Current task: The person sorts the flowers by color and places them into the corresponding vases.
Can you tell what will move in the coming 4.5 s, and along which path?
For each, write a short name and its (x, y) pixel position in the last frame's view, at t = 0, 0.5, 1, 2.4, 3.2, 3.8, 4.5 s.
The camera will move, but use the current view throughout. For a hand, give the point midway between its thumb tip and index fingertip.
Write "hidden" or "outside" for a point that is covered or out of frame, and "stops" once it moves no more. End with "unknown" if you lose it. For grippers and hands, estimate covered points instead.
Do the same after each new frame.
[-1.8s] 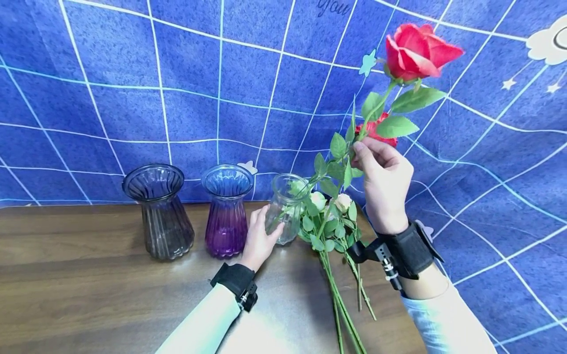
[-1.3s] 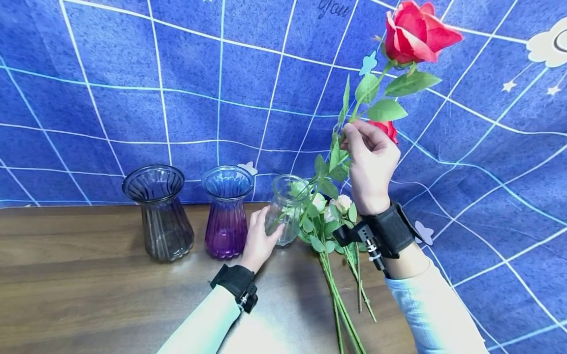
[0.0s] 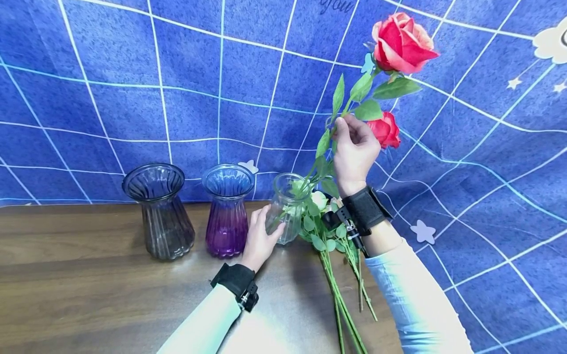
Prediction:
red rose: (359, 92) (351, 106) (338, 123) (323, 152) (319, 157) (319, 159) (329, 168)
right hand: (333, 118) (325, 129) (316, 144) (303, 168) (301, 175) (299, 177) (307, 182)

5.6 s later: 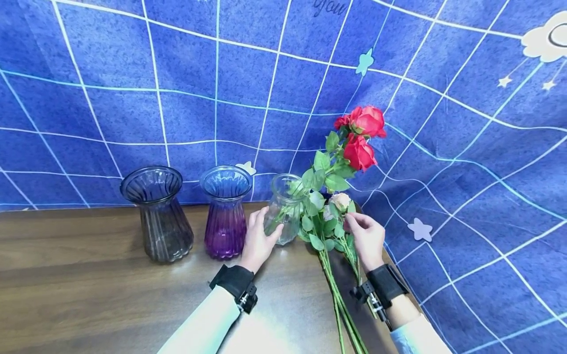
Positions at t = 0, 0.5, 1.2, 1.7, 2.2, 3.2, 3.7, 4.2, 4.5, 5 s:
left hand: (269, 216) (263, 215) (239, 216) (212, 215) (206, 205) (212, 204) stops
right hand: (341, 215) (357, 233) (365, 242) (364, 250) (359, 254) (352, 257) stops

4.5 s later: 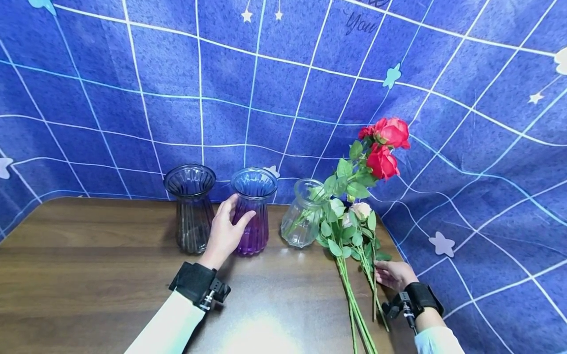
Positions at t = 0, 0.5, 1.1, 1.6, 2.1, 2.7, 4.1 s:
single cream rose: (373, 249) (374, 248) (388, 240) (419, 227) (444, 205) (441, 159) (304, 100)
right hand: (368, 265) (370, 264) (381, 256) (406, 244) (425, 226) (412, 187) (290, 134)

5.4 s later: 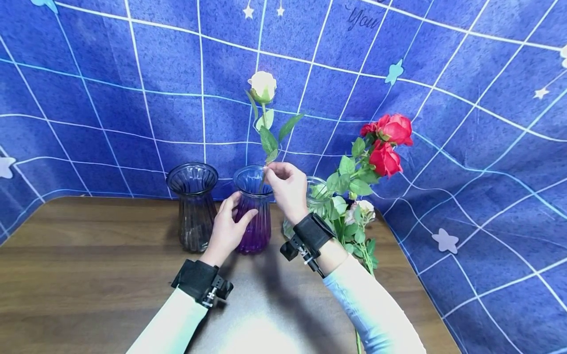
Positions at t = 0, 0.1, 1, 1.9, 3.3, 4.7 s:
single cream rose: (268, 143) (268, 144) (252, 164) (254, 177) stops
right hand: (260, 167) (259, 167) (252, 172) (265, 173) (313, 207) (358, 231)

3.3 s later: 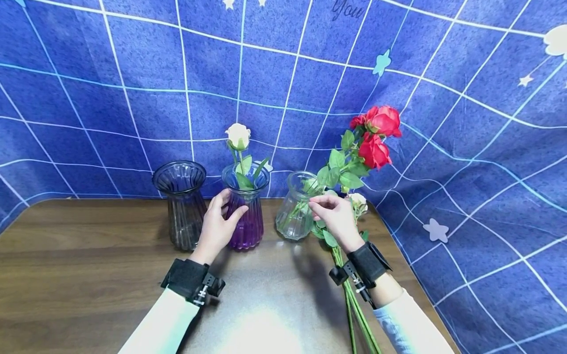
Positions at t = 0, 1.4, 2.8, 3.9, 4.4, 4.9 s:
right hand: (304, 202) (349, 225) (363, 251) (357, 256) stops

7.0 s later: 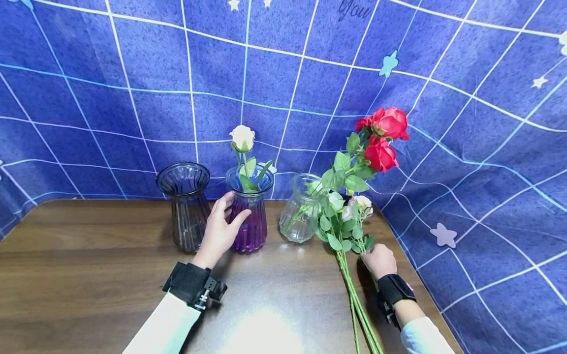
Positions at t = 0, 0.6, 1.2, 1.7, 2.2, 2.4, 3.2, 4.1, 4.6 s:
pale pink multi-bloom flower sprig: (361, 244) (362, 245) (366, 244) (373, 240) (380, 233) (383, 230) (405, 215) (432, 193) (427, 170)
right hand: (361, 259) (364, 260) (365, 260) (370, 254) (376, 248) (379, 245) (399, 233) (421, 216) (415, 197)

